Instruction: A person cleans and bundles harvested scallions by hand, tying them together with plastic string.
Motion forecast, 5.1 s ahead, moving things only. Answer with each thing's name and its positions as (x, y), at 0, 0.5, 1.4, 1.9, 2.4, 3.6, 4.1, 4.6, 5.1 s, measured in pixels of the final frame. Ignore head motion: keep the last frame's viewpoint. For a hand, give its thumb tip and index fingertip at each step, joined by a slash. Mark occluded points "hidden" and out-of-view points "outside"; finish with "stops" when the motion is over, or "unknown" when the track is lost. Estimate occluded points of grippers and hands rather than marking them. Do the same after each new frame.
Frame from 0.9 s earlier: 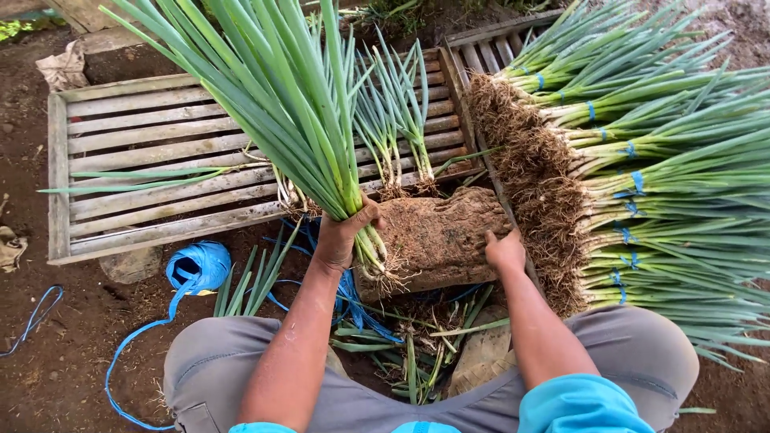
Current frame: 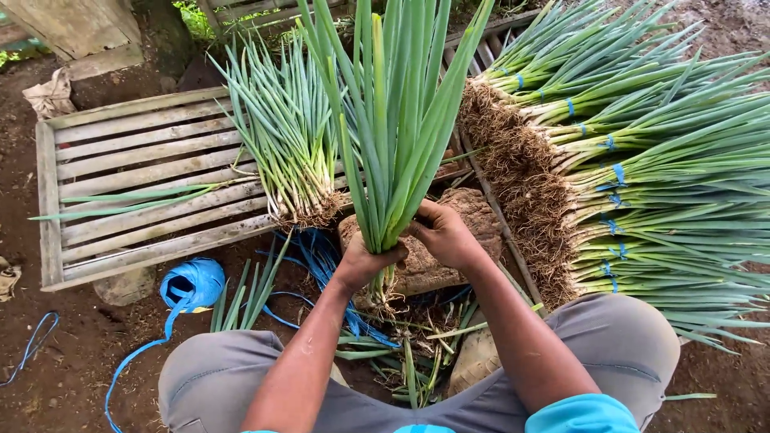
large bunch of scallions: (385, 162) (392, 163) (342, 142) (331, 136) (373, 160) (244, 222) (246, 218) (235, 218) (266, 209)
single scallion: (162, 195) (162, 195) (162, 195) (162, 195) (162, 195) (162, 195) (280, 159) (326, 97) (383, 179)
short piece of blue plastic string: hidden hidden hidden (481, 276) (448, 232) (382, 211) stops
left hand: (406, 253)/(406, 240) (411, 249)/(408, 235) (405, 211)/(396, 208) (409, 204)/(397, 202) (445, 235)/(432, 232) (346, 243)/(341, 248) (346, 247)/(340, 249) (318, 236)/(315, 239) (327, 227)/(324, 233)
right hand: (400, 228)/(392, 217) (401, 225)/(398, 224) (492, 279)/(491, 270) (515, 270)/(511, 272) (458, 233)/(461, 237) (367, 193)/(367, 177) (357, 172)/(349, 160) (395, 163)/(399, 169) (423, 262)/(429, 257)

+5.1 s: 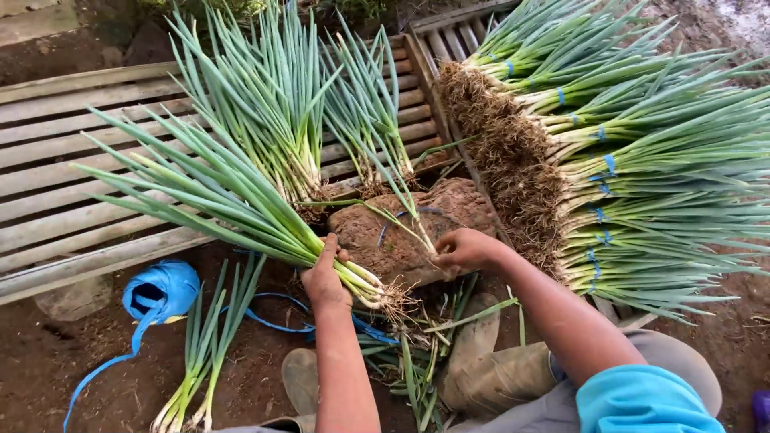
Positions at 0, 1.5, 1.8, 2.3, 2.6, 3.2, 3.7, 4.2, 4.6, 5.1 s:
large bunch of scallions: (259, 216) (318, 203) (319, 198) (315, 198) (314, 198) (322, 200) (321, 201) (318, 207) (320, 221) (322, 220)
single scallion: (392, 183) (389, 226) (387, 218) (379, 227) (378, 233) (388, 247) (383, 241) (390, 248) (421, 199) (367, 256)
left hand: (330, 236)/(326, 242) (388, 264)/(378, 268) (391, 262)/(381, 266) (386, 264)/(378, 263) (389, 269)/(379, 265) (397, 273)/(382, 272) (392, 271)/(378, 266) (389, 265)/(380, 268) (358, 265)/(377, 257) (361, 269)/(380, 259)
right hand: (431, 270)/(434, 263) (411, 237)/(412, 242) (408, 237)/(410, 223) (386, 257)/(389, 242) (387, 257)/(390, 249) (398, 242)/(397, 240) (451, 271)/(453, 266) (417, 295)/(415, 284) (447, 249)/(435, 238) (417, 301)/(415, 293)

